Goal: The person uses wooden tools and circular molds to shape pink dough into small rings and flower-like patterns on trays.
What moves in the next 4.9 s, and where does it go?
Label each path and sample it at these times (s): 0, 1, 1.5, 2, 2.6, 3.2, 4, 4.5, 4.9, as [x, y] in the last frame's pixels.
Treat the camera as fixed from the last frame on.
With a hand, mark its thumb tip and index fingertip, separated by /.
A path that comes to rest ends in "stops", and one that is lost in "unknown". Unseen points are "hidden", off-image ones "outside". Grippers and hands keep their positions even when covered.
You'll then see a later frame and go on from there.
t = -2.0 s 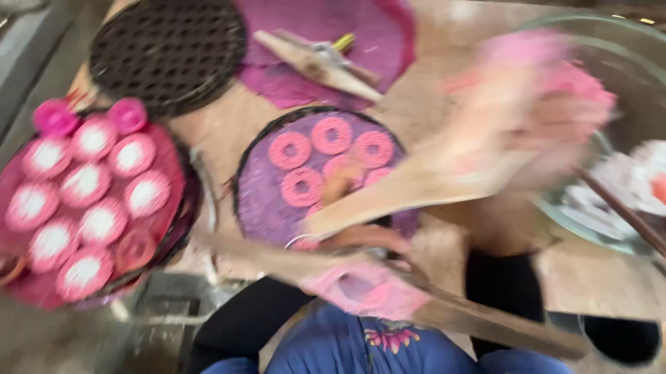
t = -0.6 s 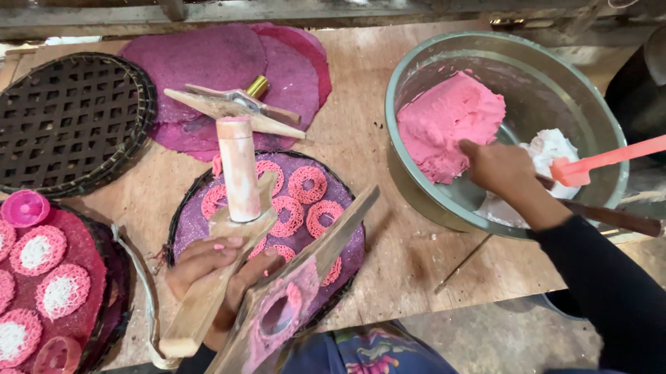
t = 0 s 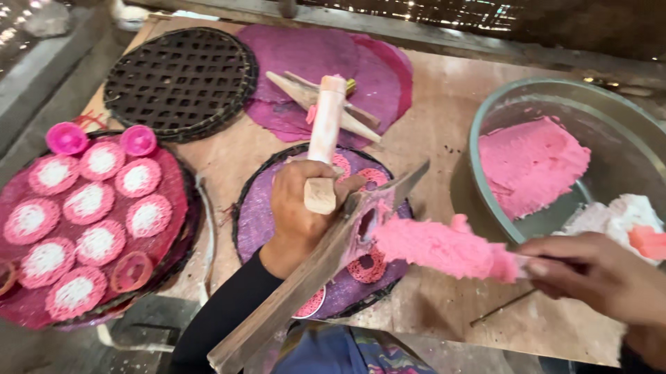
light wooden press plunger: [324, 156] [237, 160] [239, 154] [318, 238] [425, 210] [356, 249] [332, 230] [311, 253] [305, 262]
dark wooden press barrel with handles: [359, 231] [287, 229] [273, 203] [190, 224] [296, 244] [333, 279] [308, 256] [290, 270] [285, 282]
dough knife: [499, 264] [361, 215] [439, 222] [554, 228] [554, 228] hidden hidden hidden hidden
scoop of pink dough: [442, 247] [319, 208] [274, 201] hidden hidden hidden hidden hidden hidden
left hand: [361, 186]/[331, 179] [281, 175]/[274, 165] [268, 166]/[253, 153] [233, 231]/[234, 201] [315, 249]/[299, 234] [349, 304]/[341, 283] [167, 210]/[238, 166] [190, 221]/[219, 212] [178, 232]/[210, 212]
right hand: [523, 265]/[508, 263] [420, 243]/[420, 230] [490, 270]/[485, 258] [387, 220]/[344, 227] [432, 219]/[402, 195] [353, 317]/[361, 226] [397, 245]/[389, 270] [360, 267]/[369, 283] [355, 276]/[366, 294]

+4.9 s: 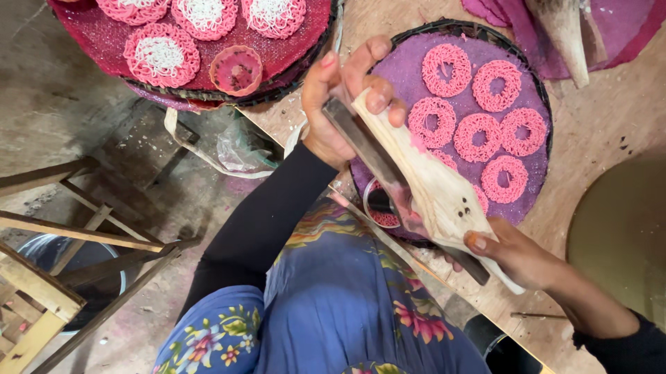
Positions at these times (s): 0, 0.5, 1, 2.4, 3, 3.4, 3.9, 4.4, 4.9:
light wooden press plunger: [439, 192] [521, 186] [456, 94] [505, 122] [434, 141] [432, 148] [430, 135] [413, 143] [464, 112]
dark wooden press barrel with handles: [401, 195] [458, 201] [402, 145] [444, 158] [391, 148] [397, 158] [379, 125] [371, 140] [415, 124]
white ring mold: [387, 203] [387, 203] [391, 201] [382, 156] stops
left hand: [328, 56]/[379, 56] [442, 226]/[493, 163] [438, 167]/[428, 110] [391, 146]/[477, 66] [291, 6]/[336, 33] [294, 31]/[323, 47] [297, 15]/[320, 32] [282, 36]/[303, 42] [441, 166]/[459, 104]
right hand: [473, 238]/[449, 248] [560, 268]/[495, 235] [392, 235]/[407, 174] [521, 215]/[471, 172] [462, 184]/[451, 188] [462, 184]/[462, 197] [451, 177]/[462, 165] [441, 185]/[458, 187] [497, 176]/[486, 170]

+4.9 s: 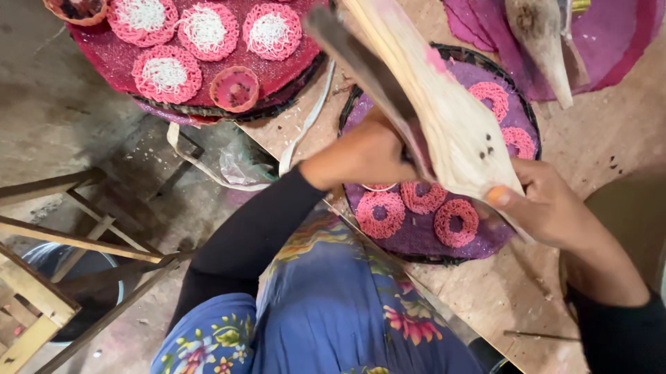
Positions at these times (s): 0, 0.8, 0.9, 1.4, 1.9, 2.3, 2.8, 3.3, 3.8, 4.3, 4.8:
light wooden press plunger: [458, 130] [370, 91] [367, 88] [344, 86] [396, 82] [420, 91] [397, 124] [415, 156] [495, 238] [636, 332] outside
dark wooden press barrel with handles: [411, 140] [293, 98] [293, 96] [276, 101] [332, 83] [359, 83] [318, 111] [339, 137] [462, 200] [463, 242] [494, 298]
white ring mold: [380, 175] [383, 166] [385, 167] [400, 175] [416, 183] [430, 191] [413, 196] [406, 199] stops
round woven tray with purple mat: [441, 154] [441, 154] [441, 154] [447, 162] [457, 163] [467, 181] [476, 190] stops
left hand: [433, 180]/[451, 121] [389, 135]/[380, 101] [387, 133]/[377, 98] [381, 133]/[365, 92] [428, 131]/[429, 100] [450, 144]/[451, 99] [415, 158]/[417, 129] [425, 180]/[425, 137] [493, 243]/[517, 208] [421, 248]/[429, 228] [497, 340]/[547, 315]
right hand: [491, 192]/[482, 187] [370, 179]/[383, 124] [374, 154]/[378, 105] [466, 143]/[492, 106] [414, 272]/[412, 254] [509, 290]/[503, 273] [432, 224]/[410, 209] [593, 213]/[584, 192] [645, 191]/[587, 149] [583, 305]/[611, 320] outside

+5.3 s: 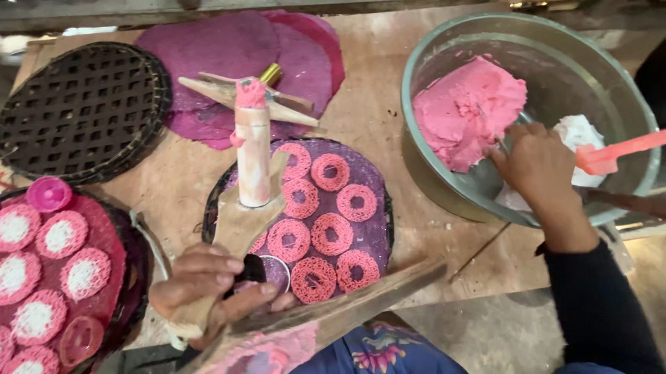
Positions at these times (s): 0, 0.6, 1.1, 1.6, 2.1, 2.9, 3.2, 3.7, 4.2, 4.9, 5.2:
light wooden press plunger: [250, 203] [219, 176] [160, 217] [176, 211] [120, 204] [200, 216] [290, 269] [391, 193] [387, 233] [326, 204] [270, 245]
dark wooden press barrel with handles: [271, 348] [301, 235] [280, 254] [266, 244] [226, 233] [52, 301] [62, 282] [244, 246] [288, 288] [302, 249] [259, 283]
dough knife: [510, 151] [476, 196] [331, 251] [246, 210] [348, 234] [510, 139] [433, 211] stops
scoop of pink dough: hidden [396, 177] [319, 242] [302, 224] [254, 232] [42, 306] hidden hidden hidden hidden hidden
left hand: [306, 297]/[282, 290] [294, 205]/[269, 208] [265, 217]/[258, 208] [246, 193]/[217, 211] [212, 196]/[168, 209] [147, 242]/[125, 212] [118, 296]/[126, 265] [258, 244]/[241, 228] [308, 295]/[292, 267] [174, 317]/[189, 219] [91, 281]/[153, 225]
right hand: [483, 159]/[498, 145] [520, 208]/[503, 190] [416, 259]/[365, 231] [342, 247]/[331, 220] [405, 249]/[393, 238] [525, 159]/[524, 148] [358, 214]/[302, 243] [396, 214]/[374, 159] [379, 293]/[366, 197] [373, 244]/[360, 257] [339, 235]/[344, 264]

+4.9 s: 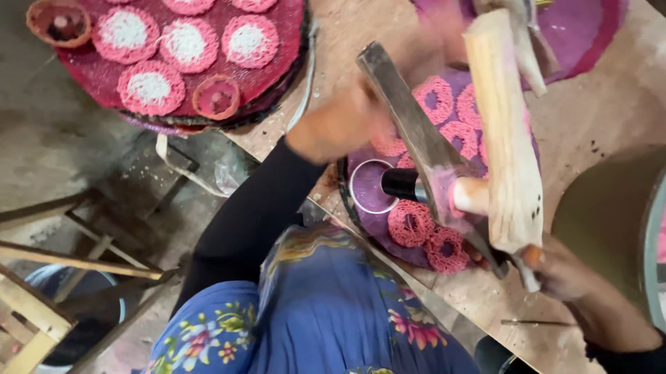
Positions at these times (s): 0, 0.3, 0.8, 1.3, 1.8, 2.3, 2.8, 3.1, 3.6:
light wooden press plunger: [508, 171] [455, 166] [418, 174] [429, 179] [405, 164] [432, 163] [407, 119] [326, 101] [374, 94]
dark wooden press barrel with handles: [437, 185] [406, 185] [380, 177] [394, 185] [365, 156] [395, 167] [326, 101] [245, 102] [323, 99]
white ring mold: [375, 186] [375, 186] [375, 186] [375, 186] [375, 186] [375, 186] [375, 186] [382, 182] [593, 118]
left hand: [383, 162]/[462, 76] [303, 43]/[403, 42] [302, 56]/[333, 78] [320, 79]/[347, 81] [285, 50]/[314, 57] [296, 58]/[360, 37] [407, 154]/[405, 121] [357, 133]/[354, 105] [401, 129]/[393, 89]
right hand: [532, 253]/[473, 239] [505, 214]/[455, 231] [455, 211]/[441, 219] [463, 210]/[468, 238] [434, 203]/[441, 212] [467, 206]/[469, 220] [413, 200]/[418, 158] [372, 209]/[396, 153] [576, 116]/[649, 108]

